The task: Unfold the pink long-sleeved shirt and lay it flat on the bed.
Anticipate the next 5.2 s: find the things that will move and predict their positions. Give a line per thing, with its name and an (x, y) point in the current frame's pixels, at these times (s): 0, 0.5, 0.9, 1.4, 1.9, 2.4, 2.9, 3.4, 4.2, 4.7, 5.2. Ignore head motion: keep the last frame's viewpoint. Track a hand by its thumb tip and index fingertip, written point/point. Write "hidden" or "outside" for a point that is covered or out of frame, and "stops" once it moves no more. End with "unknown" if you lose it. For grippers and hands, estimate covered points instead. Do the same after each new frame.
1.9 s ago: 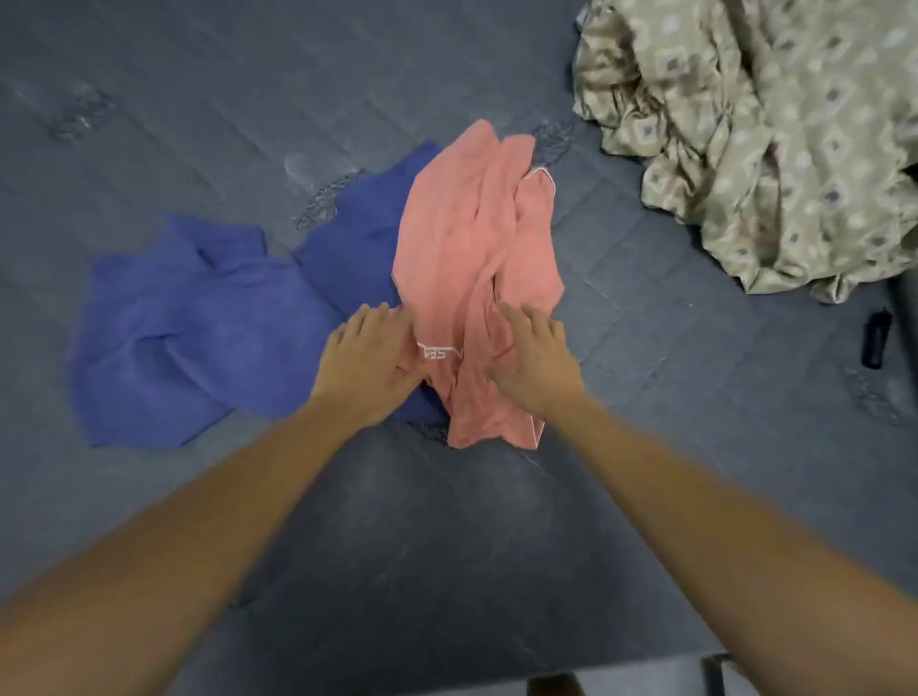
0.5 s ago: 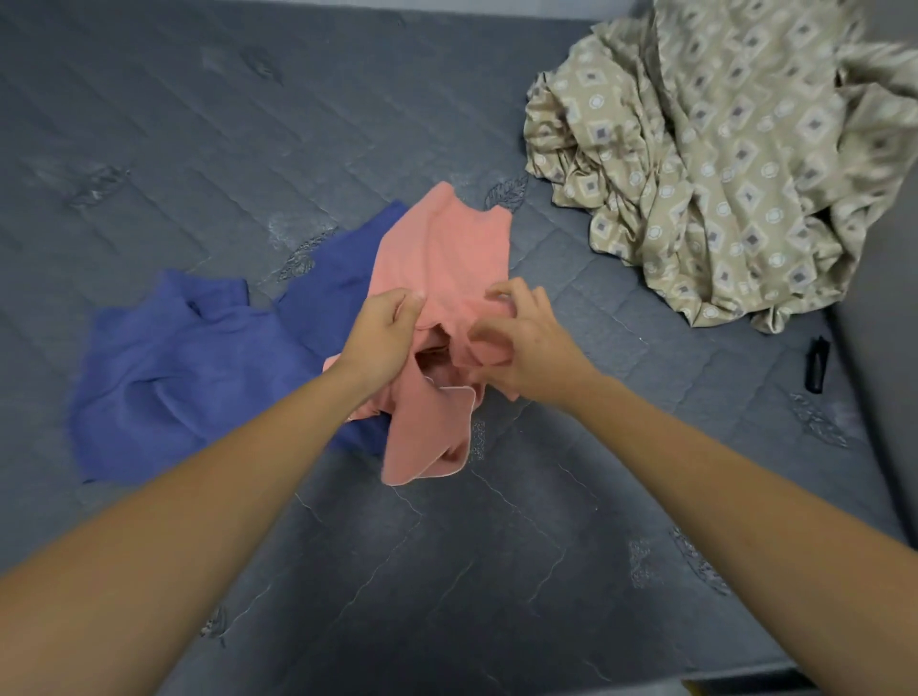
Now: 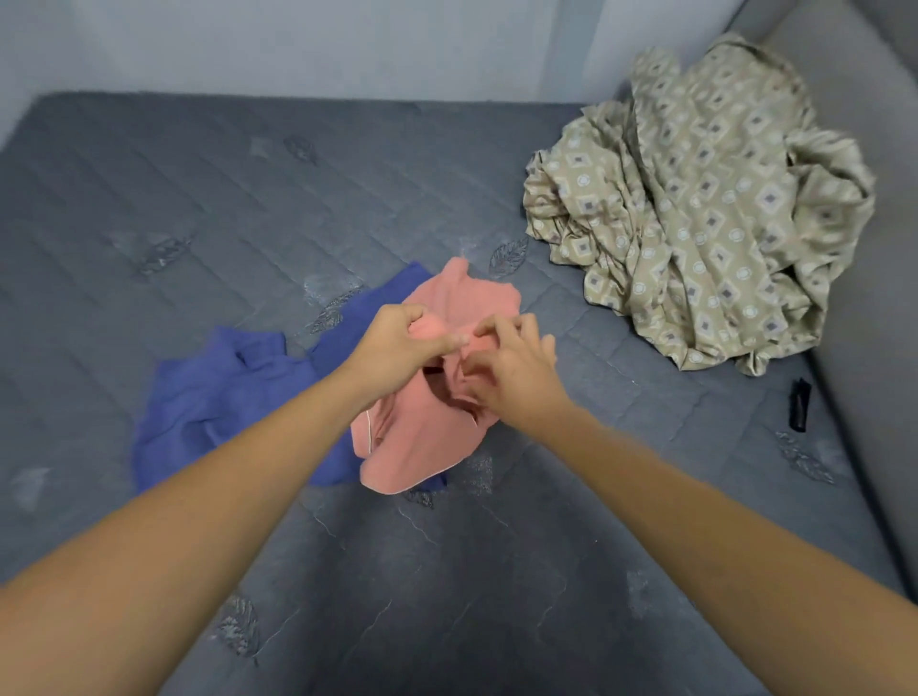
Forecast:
pink long-sleeved shirt: (438, 373) (457, 357) (476, 316) (537, 268) (507, 155) (411, 268) (736, 173) (623, 166) outside hidden outside
left hand: (468, 340)/(427, 343) (432, 336)/(410, 307) (401, 259)/(334, 250) (279, 174)/(225, 161) outside outside (478, 432)/(471, 283) (313, 13)/(306, 67) unknown
right hand: (454, 390)/(463, 374) (552, 275)/(555, 288) (621, 243)/(581, 204) outside (707, 11)/outside outside unknown

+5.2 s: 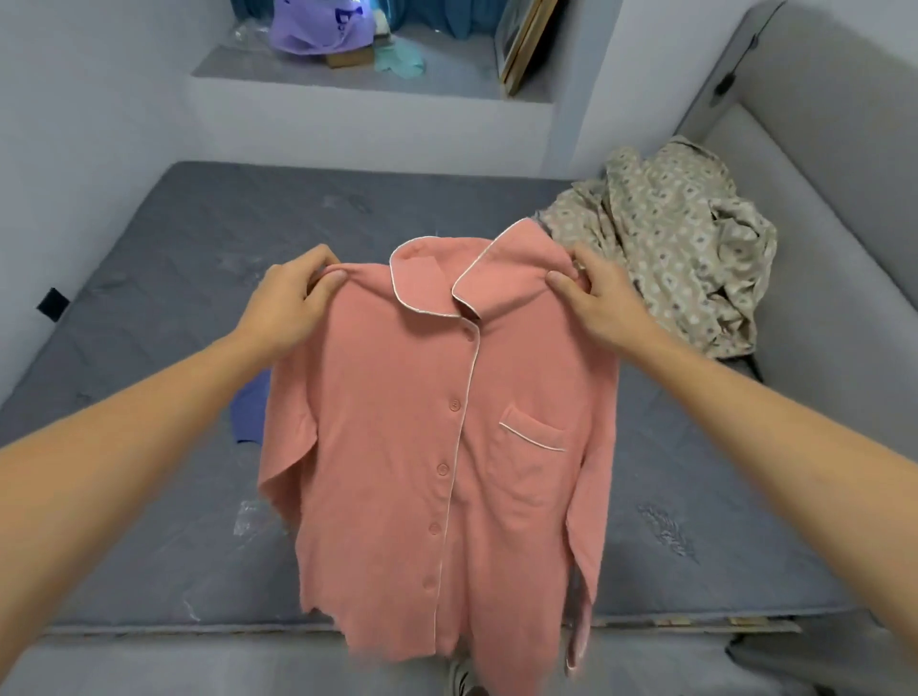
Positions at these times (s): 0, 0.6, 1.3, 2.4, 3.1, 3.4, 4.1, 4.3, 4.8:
pink long-sleeved shirt: (448, 452) (433, 414) (433, 421) (438, 413) (435, 400) (437, 405) (439, 420) stops
left hand: (340, 272)/(333, 284) (383, 314)/(375, 321) (399, 336)/(393, 334) (433, 339)/(426, 322) (432, 308)/(429, 308) (432, 303)/(429, 300) (456, 357)/(456, 335) (473, 384)/(474, 362) (517, 411)/(509, 379)
right hand: (549, 275)/(558, 277) (476, 318)/(488, 321) (467, 338)/(473, 336) (473, 341)/(477, 325) (472, 313)/(477, 317) (482, 317)/(483, 315) (472, 356)/(477, 337) (490, 370)/(498, 353) (517, 399)/(533, 400)

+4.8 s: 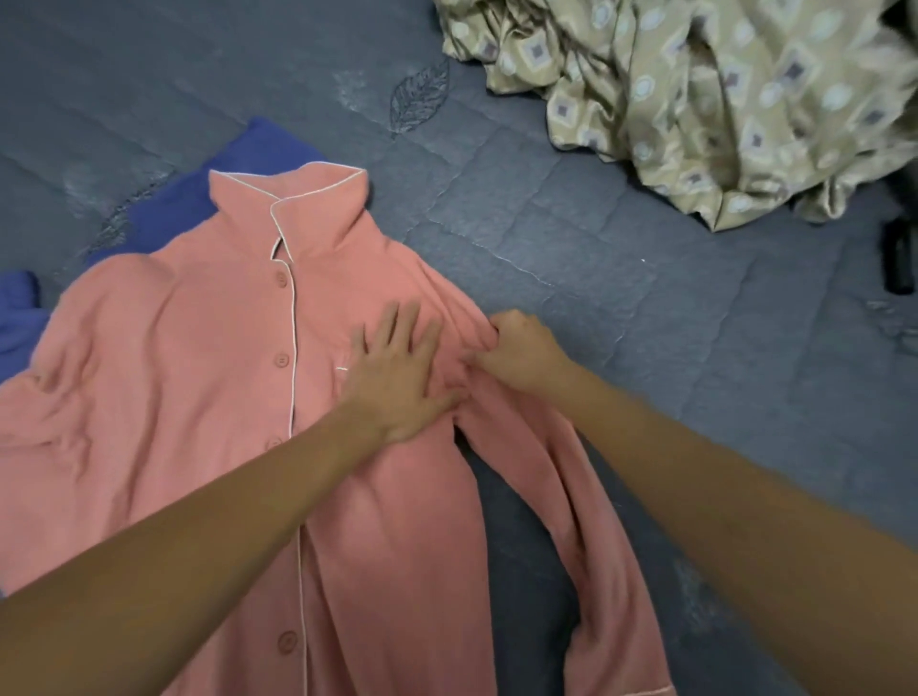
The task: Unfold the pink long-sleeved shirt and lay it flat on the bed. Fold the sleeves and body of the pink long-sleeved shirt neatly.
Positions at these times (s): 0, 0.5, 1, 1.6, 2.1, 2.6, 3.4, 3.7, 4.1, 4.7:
pink long-sleeved shirt: (294, 431) (285, 455) (279, 464) (267, 500) (283, 513) (297, 507) (267, 500) (267, 500) (267, 500) (290, 481)
left hand: (464, 391)/(437, 317) (520, 431)/(478, 351) (530, 461)/(483, 393) (604, 511)/(521, 510) (714, 537)/(705, 523) (764, 505)/(776, 508) (779, 488)/(721, 431) (699, 481)/(666, 433) (381, 522)/(363, 467) (29, 633)/outside
right hand: (461, 357)/(496, 355) (512, 392)/(523, 393) (563, 442)/(553, 430) (650, 487)/(647, 479) (713, 480)/(710, 475) (778, 418)/(803, 426) (796, 447)/(783, 392) (760, 460)/(738, 394) (453, 502)/(439, 435) (129, 664)/(112, 577)

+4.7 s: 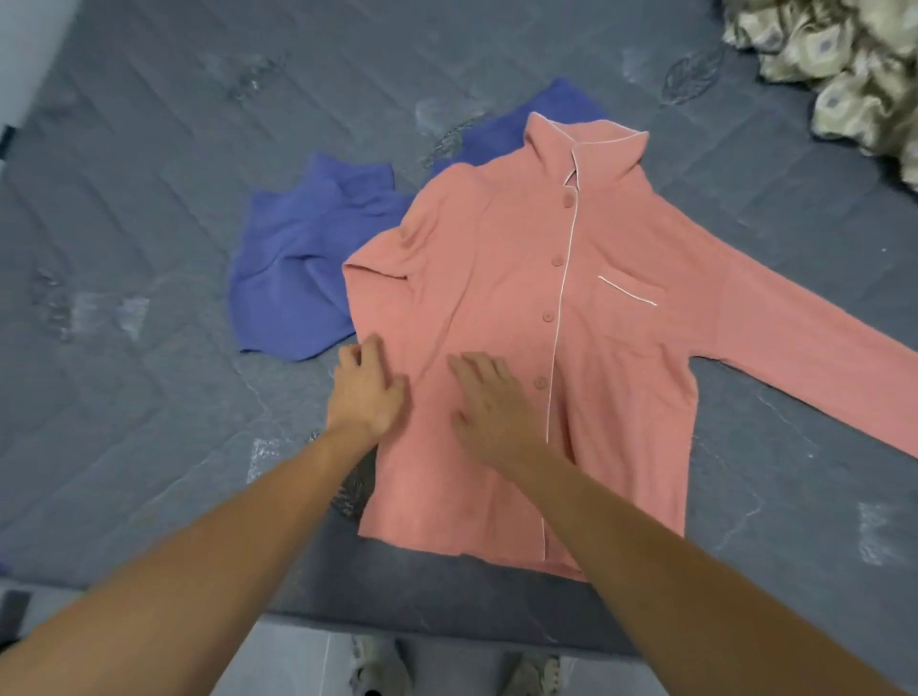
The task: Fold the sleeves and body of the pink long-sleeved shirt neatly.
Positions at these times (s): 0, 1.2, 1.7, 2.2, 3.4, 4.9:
pink long-sleeved shirt: (538, 352) (508, 331) (498, 329) (461, 328) (519, 334) (655, 351)
left hand: (399, 382)/(378, 350) (325, 265)/(341, 312) (263, 241)/(264, 258) (211, 280)/(209, 294) (367, 322)/(382, 287) outside
right hand: (462, 415)/(454, 362) (365, 289)/(354, 279) (337, 288)/(324, 286) (235, 319)/(246, 313) (450, 335)/(471, 312) outside

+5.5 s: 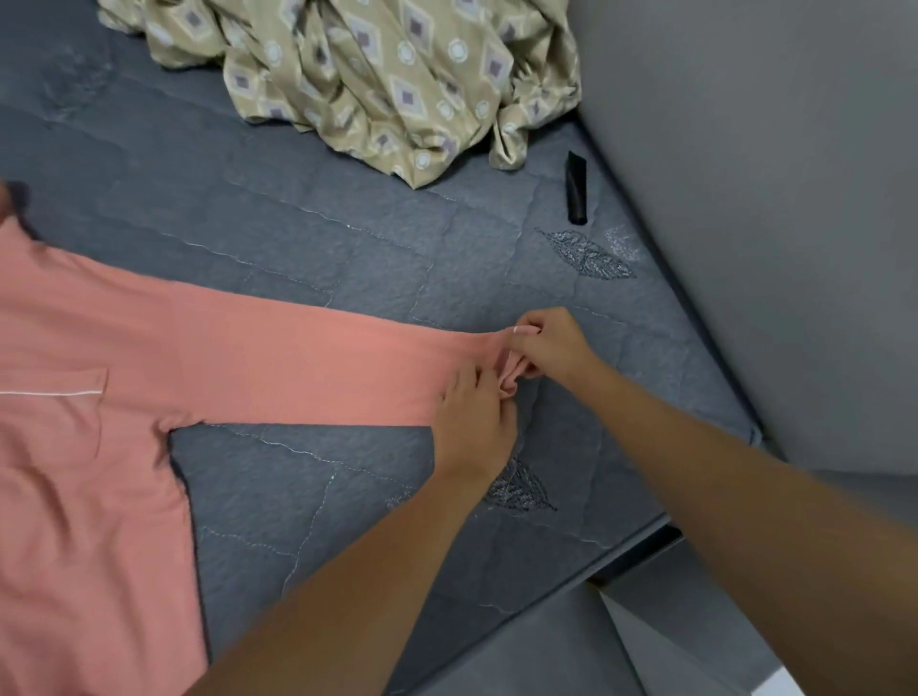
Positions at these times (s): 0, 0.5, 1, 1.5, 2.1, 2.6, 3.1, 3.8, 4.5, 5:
pink long-sleeved shirt: (79, 474) outside outside outside outside outside outside outside outside outside
left hand: (500, 403)/(494, 392) (277, 376)/(270, 378) outside outside outside outside outside outside outside outside
right hand: (507, 341)/(518, 348) (257, 307)/(255, 309) outside outside outside outside outside outside outside outside

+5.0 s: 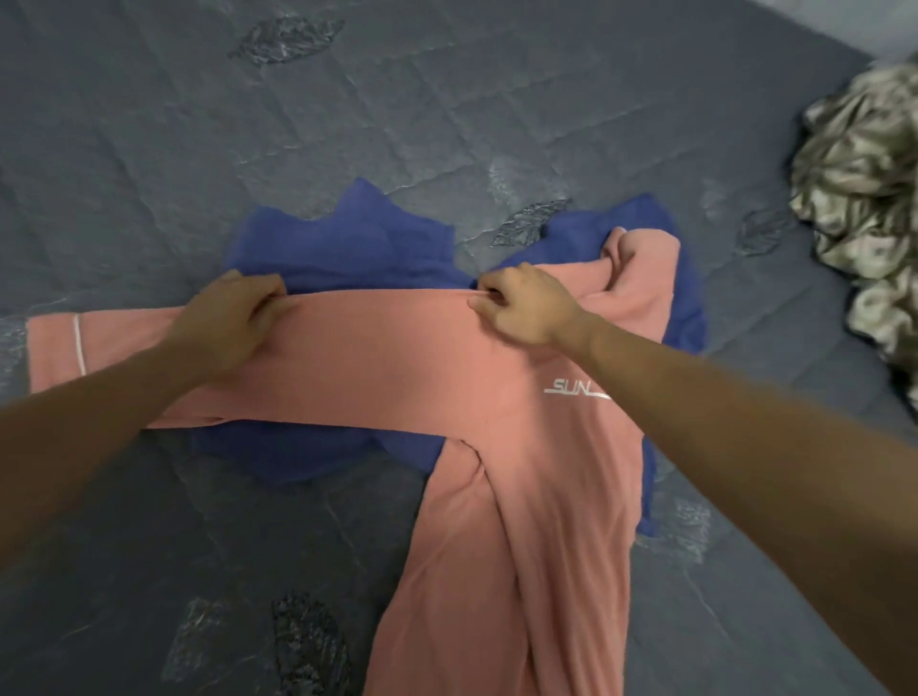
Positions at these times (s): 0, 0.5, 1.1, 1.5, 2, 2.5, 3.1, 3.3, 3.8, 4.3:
pink long-sleeved shirt: (531, 466) (533, 463) (528, 448) (521, 442) (520, 465) (524, 461) (530, 524) (530, 542) (519, 534) (513, 507)
left hand: (286, 299)/(269, 318) (446, 294)/(427, 297) (463, 282)/(448, 299) (469, 284)/(450, 285) (505, 396)/(481, 350) (513, 495)/(492, 508) (553, 613)/(546, 597) (536, 647)/(528, 623) outside outside/(355, 688)
right hand: (471, 301)/(490, 310) (539, 307)/(572, 307) (556, 282)/(569, 284) (564, 279)/(568, 269) (524, 370)/(519, 325) (526, 503)/(533, 500) (528, 491)/(515, 493) (531, 517)/(513, 523) (490, 500)/(469, 491) (469, 502)/(490, 435)

